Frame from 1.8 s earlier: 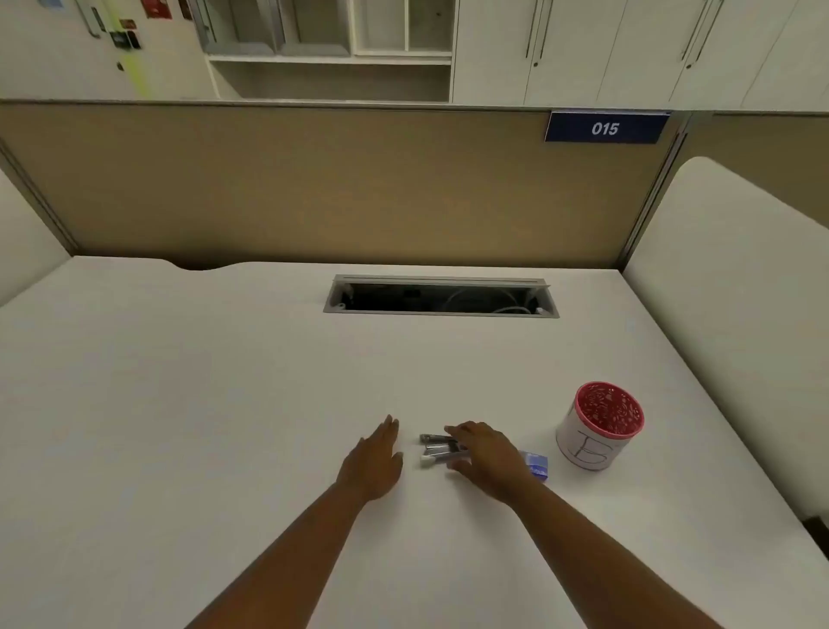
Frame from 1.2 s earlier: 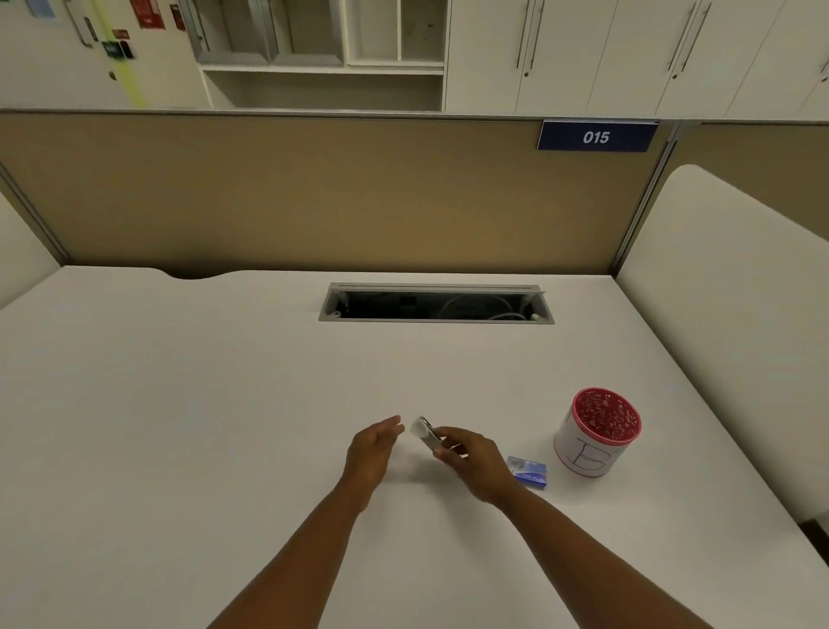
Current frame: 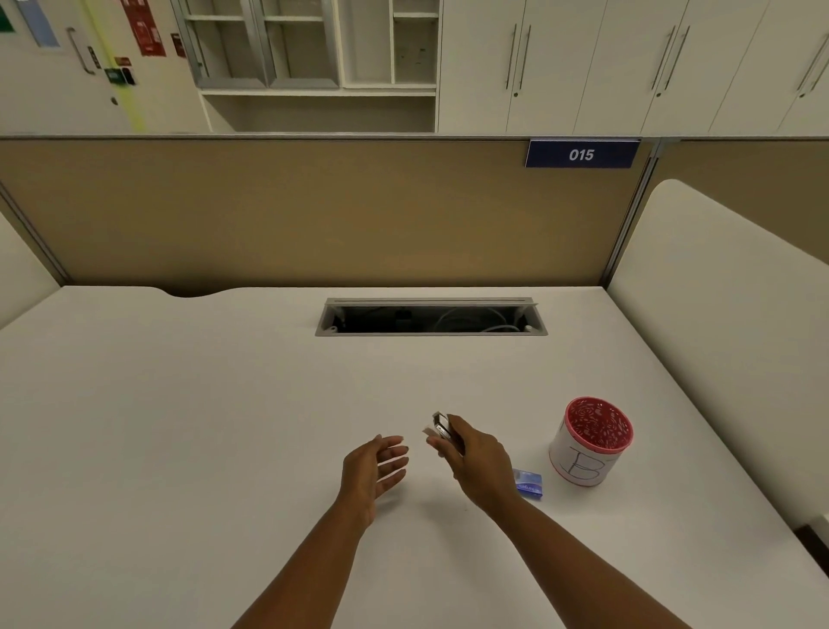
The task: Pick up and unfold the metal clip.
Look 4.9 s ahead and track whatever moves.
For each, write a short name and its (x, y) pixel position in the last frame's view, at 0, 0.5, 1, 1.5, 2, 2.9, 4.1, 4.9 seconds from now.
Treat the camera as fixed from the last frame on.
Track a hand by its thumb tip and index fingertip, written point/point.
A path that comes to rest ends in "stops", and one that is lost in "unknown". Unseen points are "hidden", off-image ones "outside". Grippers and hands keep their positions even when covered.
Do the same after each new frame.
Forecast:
silver metal clip (stapler): (444, 428) (446, 431) (460, 437) (457, 454) (456, 450) (448, 452) (431, 430) (438, 424)
left hand: (378, 439)/(403, 442) (375, 437)/(404, 444) (374, 437)/(405, 443) (374, 438)/(403, 444) (376, 438)/(404, 441) (420, 425)/(426, 424) (425, 412)/(445, 415) (423, 421)/(442, 433)
right hand: (427, 432)/(439, 419) (427, 432)/(440, 420) (429, 435)/(447, 431) (457, 404)/(427, 428) (451, 401)/(431, 423) (442, 425)/(427, 427) (432, 405)/(442, 420) (442, 399)/(450, 419)

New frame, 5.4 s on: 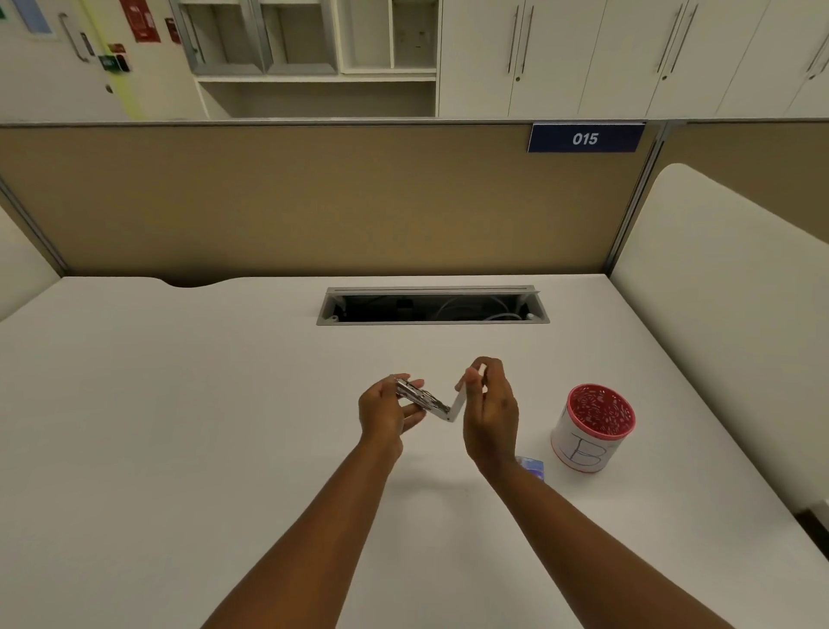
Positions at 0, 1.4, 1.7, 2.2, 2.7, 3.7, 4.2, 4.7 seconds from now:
silver metal clip (stapler): (438, 406) (399, 403) (402, 401) (415, 409) (443, 435) (428, 441) (443, 455) (431, 448)
left hand: (391, 381)/(411, 378) (389, 393)/(399, 386) (392, 394)/(403, 387) (382, 394)/(394, 392) (400, 440)/(404, 432) (401, 443)/(405, 434) (413, 404)/(408, 404) (416, 384)/(409, 395)
right hand: (469, 368)/(464, 374) (405, 404)/(399, 395) (410, 390)/(416, 392) (441, 407)/(428, 405) (454, 438)/(442, 418) (456, 455)/(444, 427) (428, 442)/(429, 437) (424, 432)/(414, 431)

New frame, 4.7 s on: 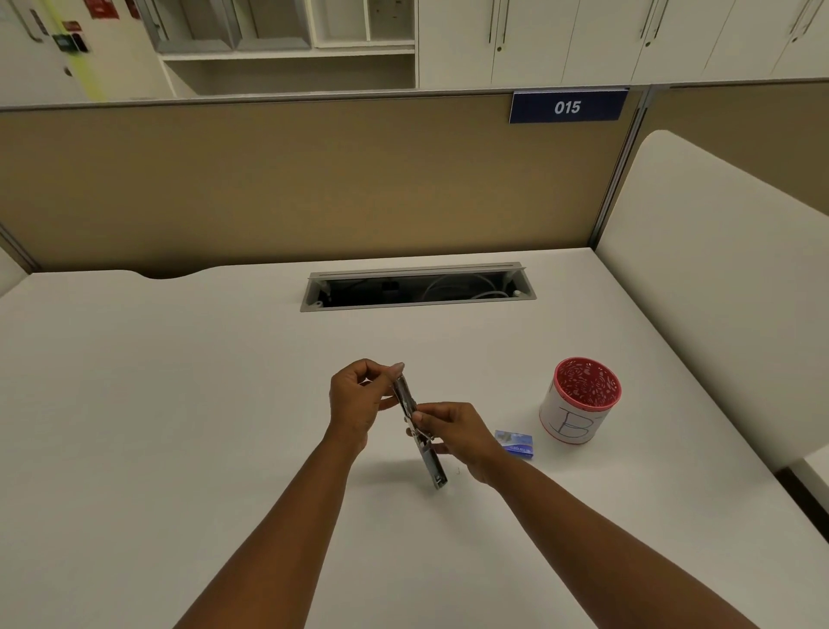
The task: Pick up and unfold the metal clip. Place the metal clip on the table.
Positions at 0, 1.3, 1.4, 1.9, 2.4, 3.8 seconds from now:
silver metal clip (stapler): (418, 429) (418, 428) (411, 414) (396, 399) (408, 401) (411, 408)
left hand: (401, 365)/(394, 377) (389, 375)/(382, 387) (390, 375)/(383, 388) (341, 385)/(341, 396) (357, 395)/(358, 401) (359, 435)/(355, 431)
right hand: (412, 414)/(402, 413) (421, 416)/(428, 420) (423, 412)/(432, 416) (450, 396)/(450, 401) (445, 434)/(441, 440) (455, 453)/(455, 447)

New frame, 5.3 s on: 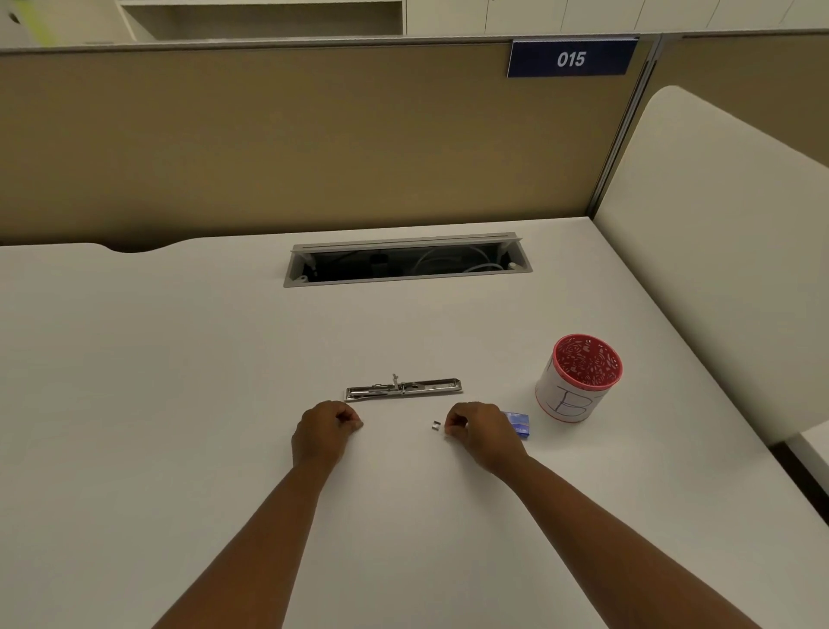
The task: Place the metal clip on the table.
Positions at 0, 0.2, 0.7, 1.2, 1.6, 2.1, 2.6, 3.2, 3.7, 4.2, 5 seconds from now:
left hand: (357, 420)/(358, 424) (355, 420)/(357, 425) (343, 413)/(343, 413) (340, 411)/(341, 409) (345, 415)/(348, 414) (350, 415)/(351, 416) (344, 411)/(353, 413) (340, 411)/(351, 414) (340, 411)/(351, 415) (351, 417)/(354, 418) (375, 428)/(374, 431)
right hand: (451, 419)/(449, 421) (449, 418)/(448, 418) (395, 426)/(383, 408) (374, 447)/(375, 432) (373, 431)/(371, 422) (382, 419)/(381, 424) (382, 419)/(380, 420) (377, 436)/(374, 424) (382, 420)/(378, 417) (399, 414)/(391, 422) (392, 420)/(388, 421)

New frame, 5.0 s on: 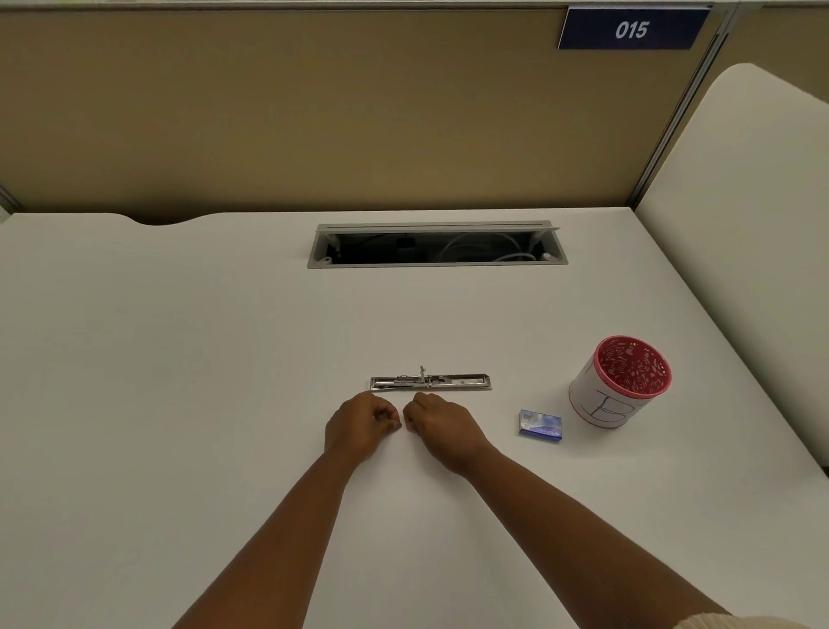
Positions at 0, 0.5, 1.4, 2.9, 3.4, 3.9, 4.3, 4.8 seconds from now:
left hand: (399, 421)/(399, 425) (397, 401)/(402, 401) (356, 395)/(375, 398) (359, 403)/(377, 407) (369, 405)/(385, 409) stops
right hand: (417, 414)/(412, 415) (421, 394)/(418, 405) (411, 421)/(411, 428) (424, 394)/(416, 404) (414, 398)/(412, 395) (407, 417)/(406, 408) (411, 412)/(406, 405) (413, 412)/(409, 409)

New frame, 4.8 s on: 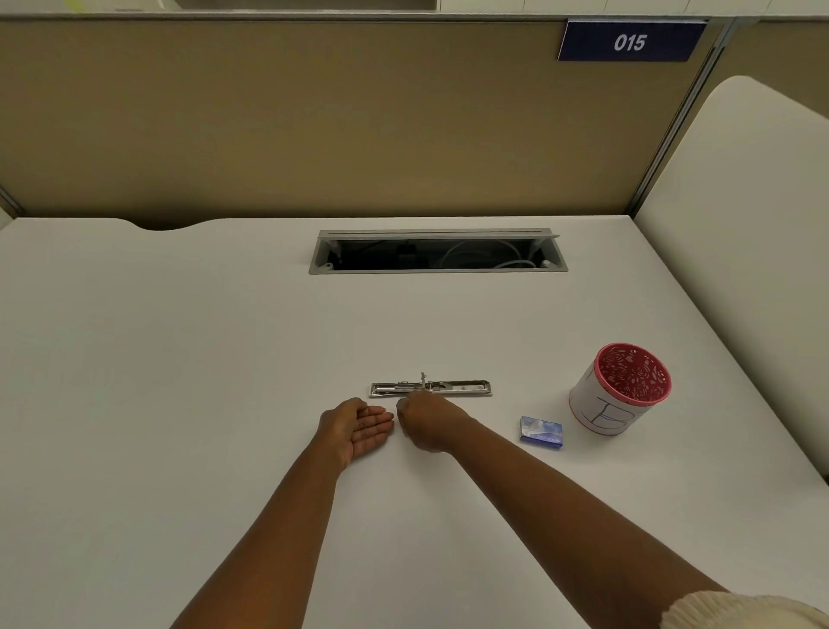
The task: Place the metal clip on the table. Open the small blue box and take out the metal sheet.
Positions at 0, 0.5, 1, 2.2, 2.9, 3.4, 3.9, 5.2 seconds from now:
left hand: (368, 411)/(386, 417) (409, 407)/(422, 415) (405, 413)/(406, 420) (400, 409)/(402, 417) (420, 418)/(436, 431) (410, 411)/(426, 423) (479, 379)/(497, 394) (630, 334)/(613, 355)
right hand: (413, 418)/(410, 415) (418, 415)/(415, 410) (472, 433)/(474, 427) (477, 433)/(471, 419) (435, 404)/(433, 405) (458, 419)/(459, 411) (624, 362)/(624, 352) (668, 367)/(661, 363)

